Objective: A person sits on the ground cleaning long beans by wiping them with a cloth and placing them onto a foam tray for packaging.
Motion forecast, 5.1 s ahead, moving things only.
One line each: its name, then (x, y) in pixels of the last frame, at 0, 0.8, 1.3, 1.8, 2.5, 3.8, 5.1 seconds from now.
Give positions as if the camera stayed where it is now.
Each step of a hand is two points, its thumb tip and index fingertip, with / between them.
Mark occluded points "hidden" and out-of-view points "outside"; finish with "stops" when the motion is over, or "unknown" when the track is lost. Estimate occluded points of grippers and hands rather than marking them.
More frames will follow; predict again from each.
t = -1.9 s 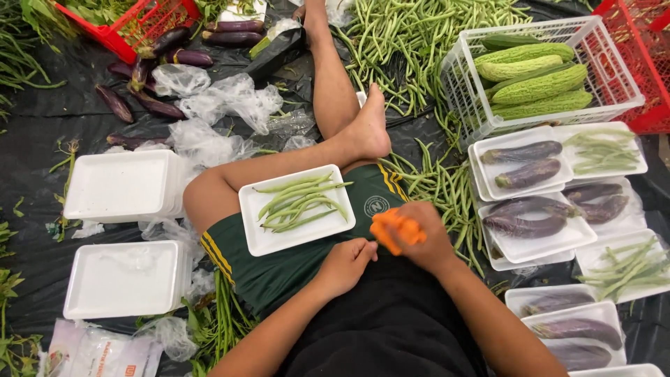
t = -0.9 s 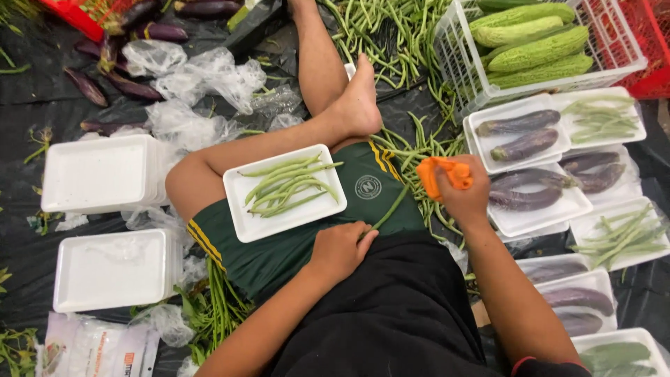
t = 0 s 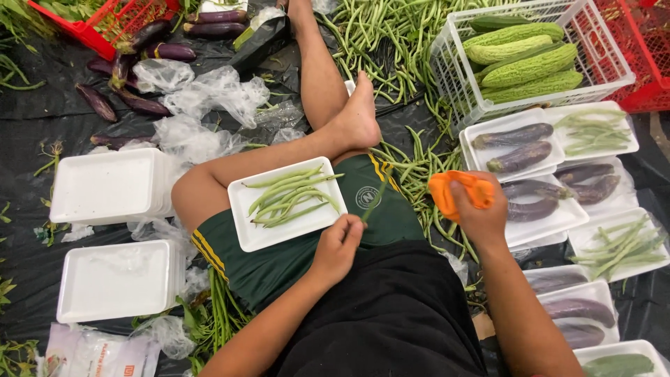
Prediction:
orange cloth: (459, 192) (401, 238) (406, 228) (430, 243) (397, 218) (431, 202) (394, 210)
dark green bean: (373, 203) (345, 221) (358, 231) (381, 238) (361, 238) (373, 220) (368, 225)
left hand: (358, 224)/(363, 233) (366, 223)/(384, 229) (372, 234)/(374, 229) (376, 234)/(379, 228) (377, 234)/(377, 226) (361, 226)/(367, 220) (365, 230)/(369, 223)
right hand: (447, 183)/(461, 177) (389, 251)/(388, 222) (389, 237)/(399, 212) (422, 252)/(423, 238) (387, 223)/(390, 205) (420, 203)/(431, 187) (383, 205)/(397, 207)

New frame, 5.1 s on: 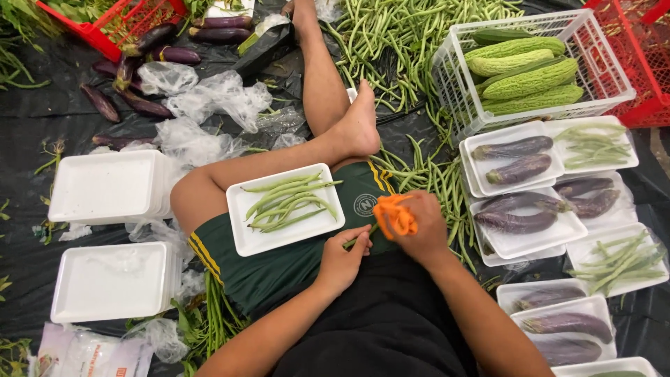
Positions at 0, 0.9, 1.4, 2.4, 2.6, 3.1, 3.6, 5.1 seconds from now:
orange cloth: (395, 216) (394, 217) (420, 224) (439, 215) (381, 237) (426, 207) (390, 223) (430, 235)
dark green bean: (368, 230) (368, 232) (372, 229) (376, 223) (376, 223) (377, 224) (360, 237) (248, 200)
left hand: (365, 235)/(369, 228) (365, 236)/(372, 230) (364, 236)/(370, 227) (360, 236)/(367, 222) (365, 240)/(374, 230) (360, 236)/(368, 224) (363, 238)/(369, 226) outside/(395, 376)
right hand: (384, 211)/(398, 213) (386, 214)/(397, 209) (407, 222)/(414, 224) (418, 213)/(443, 210) (365, 240)/(375, 227) (413, 206)/(426, 194) (382, 226)/(392, 217) (419, 232)/(435, 227)

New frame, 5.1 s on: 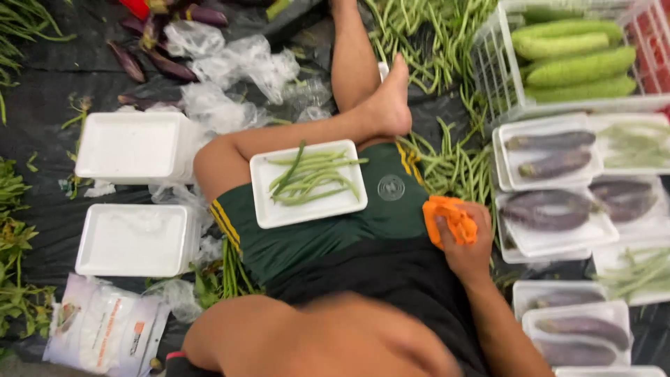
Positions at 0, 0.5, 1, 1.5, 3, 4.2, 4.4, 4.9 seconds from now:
orange cloth: (448, 220) (446, 220) (446, 221) (446, 220) (406, 202) (439, 184) stops
dark green bean: (291, 170) (291, 164) (314, 164) hidden (320, 177) (314, 178) stops
left hand: outside (289, 184)/(278, 178) (305, 174)/(305, 166) (334, 189)/(332, 161) (307, 204)/(307, 184) (214, 127)/(213, 126) (240, 120)/(233, 118) (216, 94)/(212, 89)
right hand: (437, 217)/(454, 212) (433, 216)/(450, 209) (434, 217)/(451, 210) (434, 215)/(450, 208) (393, 202)/(407, 197) (431, 176)/(444, 175) stops

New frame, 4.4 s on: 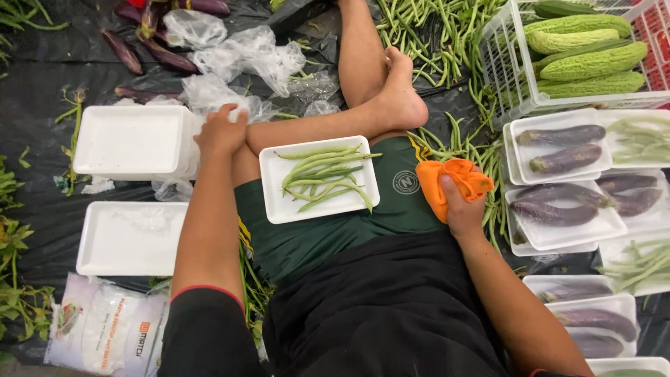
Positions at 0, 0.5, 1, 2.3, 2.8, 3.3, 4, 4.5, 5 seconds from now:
orange cloth: (453, 184) (455, 185) (469, 182) (469, 187) (472, 185) (463, 202) (476, 220) stops
crumpled clear plastic wrap: (218, 97) (230, 93) (212, 84) (177, 66) stops
crumpled clear plastic wrap: (172, 190) (172, 190) (172, 190) (172, 190) (172, 190) (170, 190) (226, 177) (380, 217) (388, 230)
left hand: (245, 110)/(237, 109) (221, 83)/(217, 78) (149, 68)/(189, 34) (173, 172)/(149, 197) (162, 180)/(147, 186) (155, 185)/(148, 188) (229, 137)/(221, 152) (336, 220)/(334, 214) (325, 204)/(333, 223)
right hand: (444, 175)/(456, 174) (447, 175)/(459, 175) (462, 175)/(479, 165) (464, 179)/(474, 172) (465, 172)/(482, 171) (452, 208)/(470, 191) (433, 203)/(438, 176) (414, 196)/(413, 197) (422, 193)/(428, 201)

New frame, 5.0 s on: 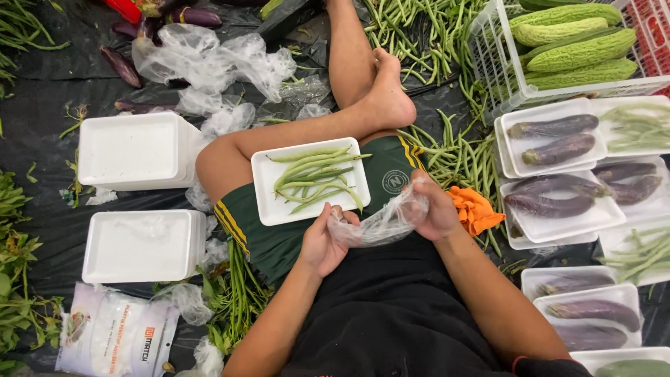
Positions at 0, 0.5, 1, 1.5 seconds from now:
crumpled clear plastic wrap: (381, 221) (390, 231) (368, 214) (229, 84)
left hand: (325, 202)/(334, 220) (364, 231)/(366, 239) (314, 201)/(340, 163) (192, 74)/(202, 67)
right hand: (419, 186)/(426, 193) (435, 181)/(427, 181) (419, 184)/(406, 168) (412, 188)/(398, 173)

